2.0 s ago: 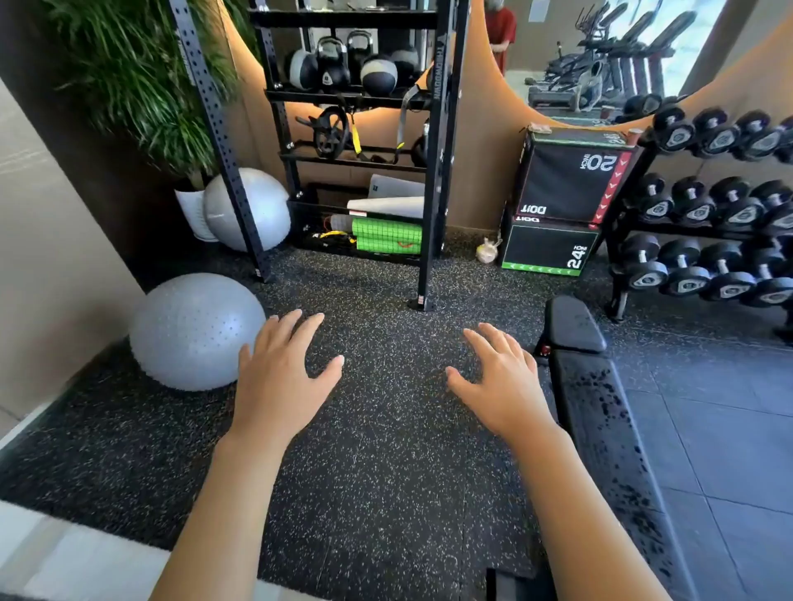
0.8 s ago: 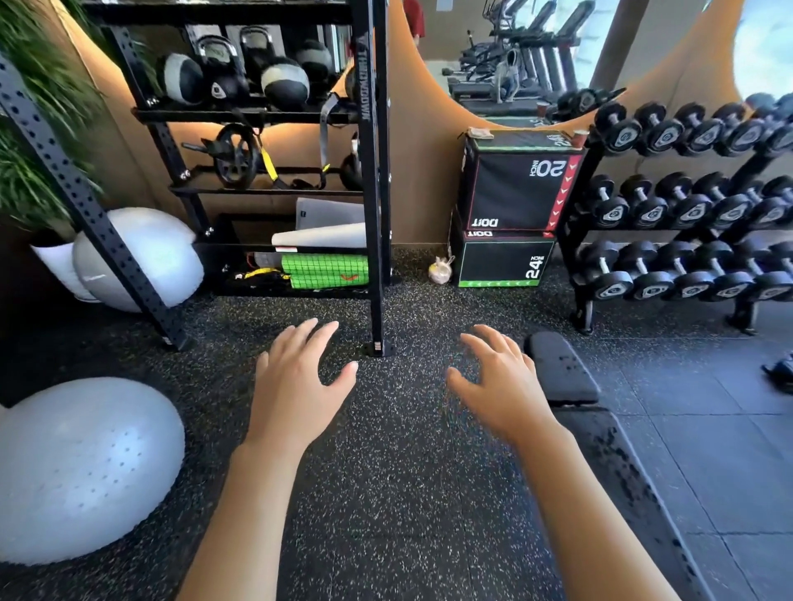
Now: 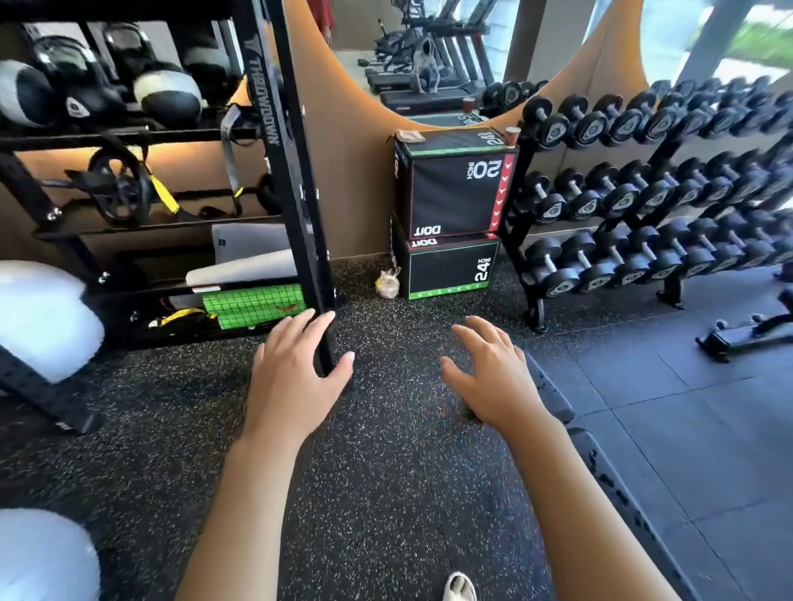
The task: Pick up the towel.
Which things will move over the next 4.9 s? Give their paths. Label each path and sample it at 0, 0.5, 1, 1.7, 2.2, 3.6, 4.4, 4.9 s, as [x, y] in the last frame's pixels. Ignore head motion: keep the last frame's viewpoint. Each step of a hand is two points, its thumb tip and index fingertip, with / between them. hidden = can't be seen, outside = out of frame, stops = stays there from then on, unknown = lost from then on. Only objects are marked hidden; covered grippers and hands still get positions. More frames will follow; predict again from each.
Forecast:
left hand: [349, 352]/[329, 311] [425, 254]/[408, 225] [414, 208]/[402, 188] [399, 157]/[394, 146] [428, 128]/[421, 117] [407, 102]/[402, 93] [415, 107]/[409, 105] [400, 109]/[395, 107]
right hand: [443, 357]/[456, 324] [486, 260]/[492, 240] [458, 211]/[472, 197] [436, 165]/[449, 154] [460, 136]/[467, 128] [431, 110]/[435, 107] [425, 118]/[425, 117] [405, 131]/[405, 131]

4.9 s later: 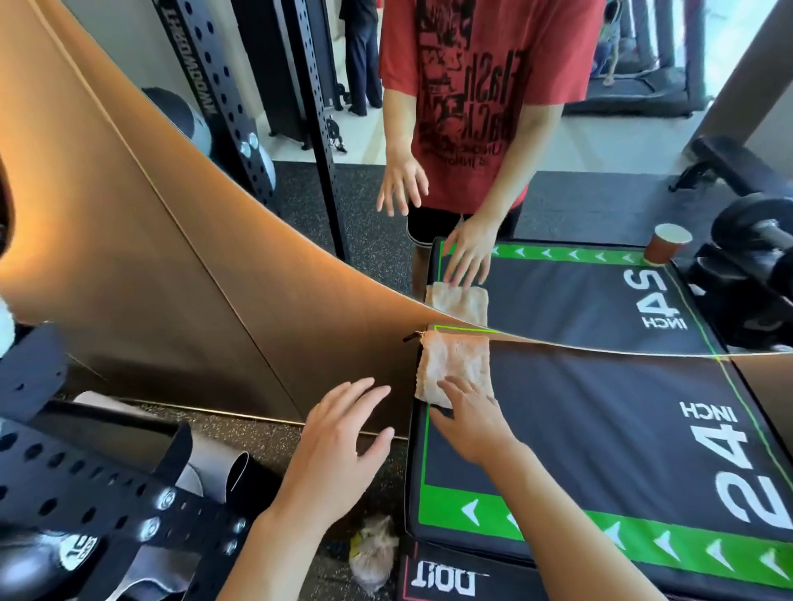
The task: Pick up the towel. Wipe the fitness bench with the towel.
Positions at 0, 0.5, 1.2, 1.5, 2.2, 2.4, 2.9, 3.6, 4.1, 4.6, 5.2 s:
small beige towel: [455, 364] [455, 371] [460, 391] [533, 470] [519, 464] [515, 460] [533, 473] [539, 442] [425, 443] [259, 486] [137, 537]
left hand: [388, 425]/[386, 382] [395, 440]/[396, 397] [416, 450]/[418, 410] [481, 468]/[483, 425] [495, 481]/[494, 439] [498, 483]/[497, 443] [512, 475]/[509, 434] [513, 452]/[508, 407] [368, 472]/[358, 426] [125, 588]/[109, 526] outside
right hand: [432, 406]/[439, 382] [446, 435]/[446, 410] [490, 444]/[482, 434] [589, 543]/[569, 519] [509, 484]/[529, 436] [515, 474]/[528, 447] [545, 454]/[553, 442] [557, 417]/[575, 426] [414, 429]/[437, 425] [188, 503]/[226, 475] [42, 556]/[81, 518]

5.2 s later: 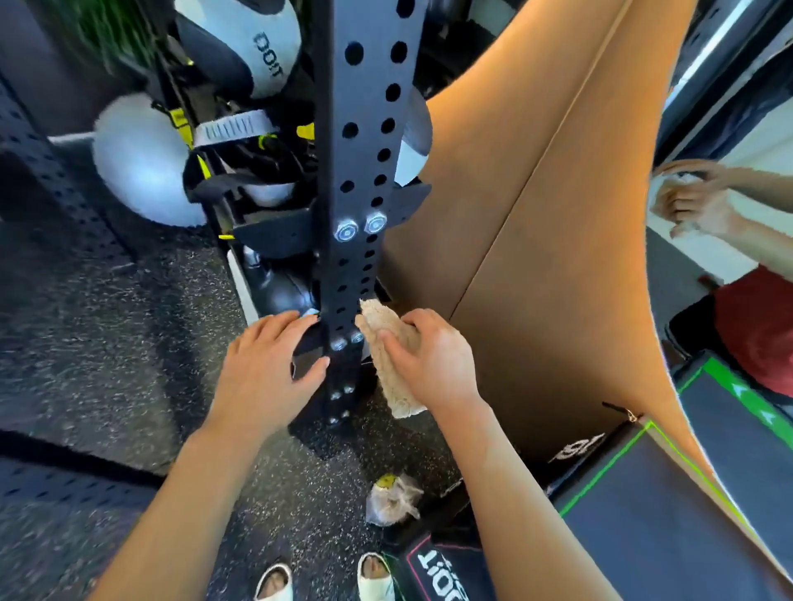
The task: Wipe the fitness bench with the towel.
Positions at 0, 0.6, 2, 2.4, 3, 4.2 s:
small beige towel: [389, 357] [330, 387] hidden hidden hidden hidden
left hand: [325, 354]/[311, 317] [257, 421]/[222, 381] unknown
right hand: [384, 328]/[400, 324] [316, 360]/[331, 356] unknown

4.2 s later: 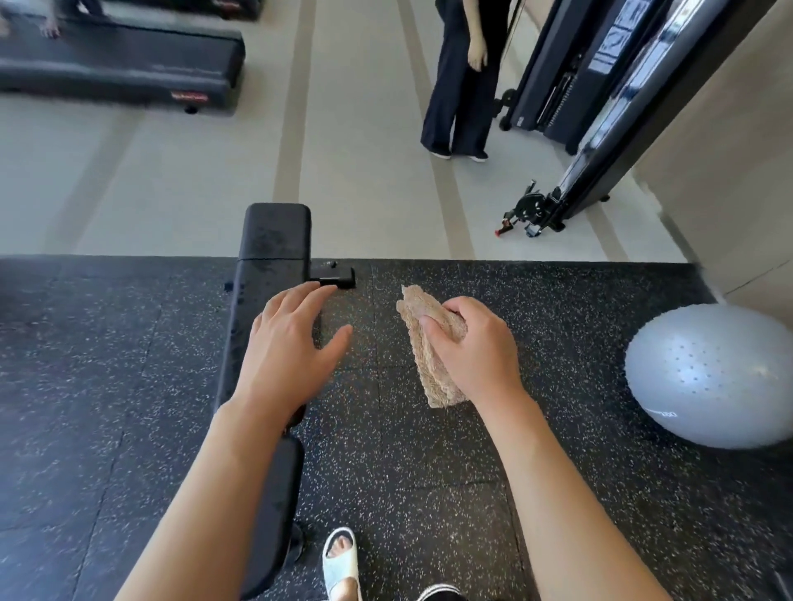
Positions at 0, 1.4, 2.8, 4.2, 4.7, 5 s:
small beige towel: [430, 347] [251, 439] [281, 477] [235, 573] [278, 568] [225, 569]
left hand: [347, 325]/[333, 284] [168, 572]/[90, 587] [261, 555]/[228, 576] [270, 596]/outside [263, 600]/outside [262, 594]/[243, 599]
right hand: [425, 317]/[440, 310] [217, 438]/[222, 417] [264, 482]/[258, 470] [220, 591]/[210, 587] [279, 570]/[271, 568] [207, 587]/[207, 576]

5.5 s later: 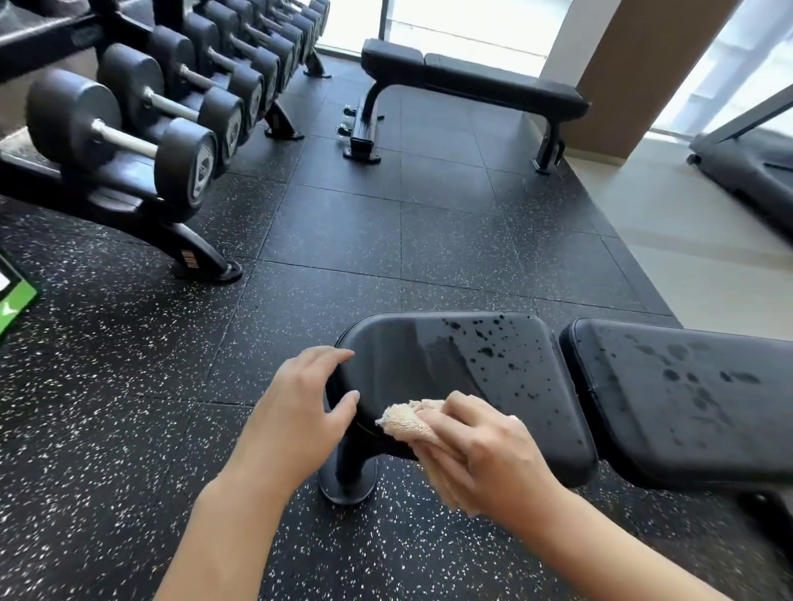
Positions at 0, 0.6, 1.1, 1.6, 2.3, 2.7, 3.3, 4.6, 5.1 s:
small beige towel: [419, 434] [414, 362] [445, 355] [467, 435] [452, 384] [436, 380] [439, 408] [411, 359] [409, 363]
left hand: [353, 393]/[351, 350] [375, 401]/[371, 368] [408, 406]/[412, 388] [411, 407]/[413, 390] [408, 412]/[413, 388] [407, 412]/[411, 388] [373, 408]/[380, 394] [361, 397]/[365, 379] [370, 394]/[376, 375]
right hand: [420, 437]/[422, 427] [407, 350]/[408, 342] [438, 324]/[436, 327] [464, 418]/[455, 409] [445, 379]/[448, 365] [423, 349]/[439, 357] [423, 415]/[451, 414] [413, 337]/[417, 319] [397, 390]/[407, 330]

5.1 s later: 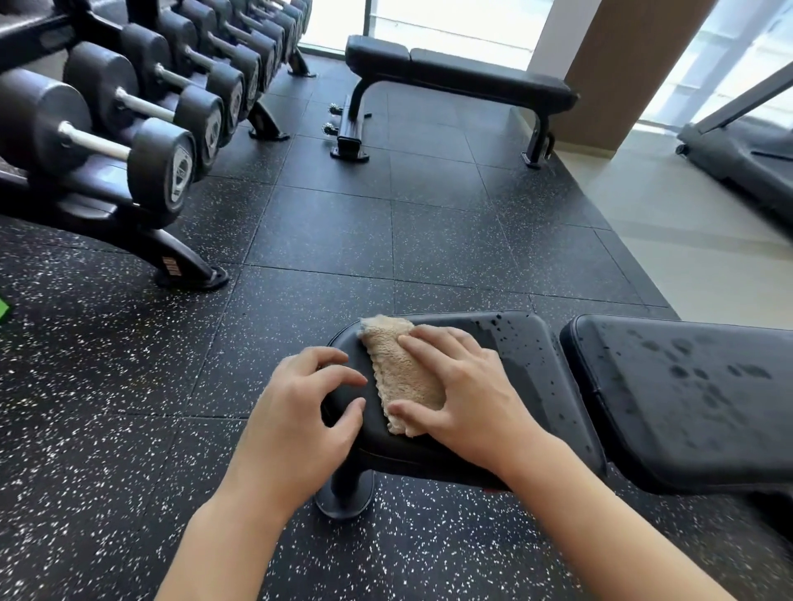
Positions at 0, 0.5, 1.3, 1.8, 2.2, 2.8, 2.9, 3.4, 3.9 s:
small beige towel: [401, 372] [422, 372] [416, 366] [418, 391] [394, 357] [446, 348] [446, 347] [500, 410] [492, 355]
left hand: [361, 408]/[366, 387] [414, 431]/[417, 403] [368, 410]/[368, 402] [371, 403]/[374, 400] [365, 400]/[369, 398] [409, 408]/[414, 404] [415, 410]/[420, 406] [456, 418]/[465, 410] [457, 421]/[466, 409]
right hand: [390, 403]/[399, 336] [454, 352]/[431, 339] [381, 391]/[387, 358] [397, 404]/[400, 377] [381, 352]/[392, 343] [438, 341]/[450, 328] [438, 339]/[450, 328] [493, 402]/[500, 388] [491, 351]/[494, 333]

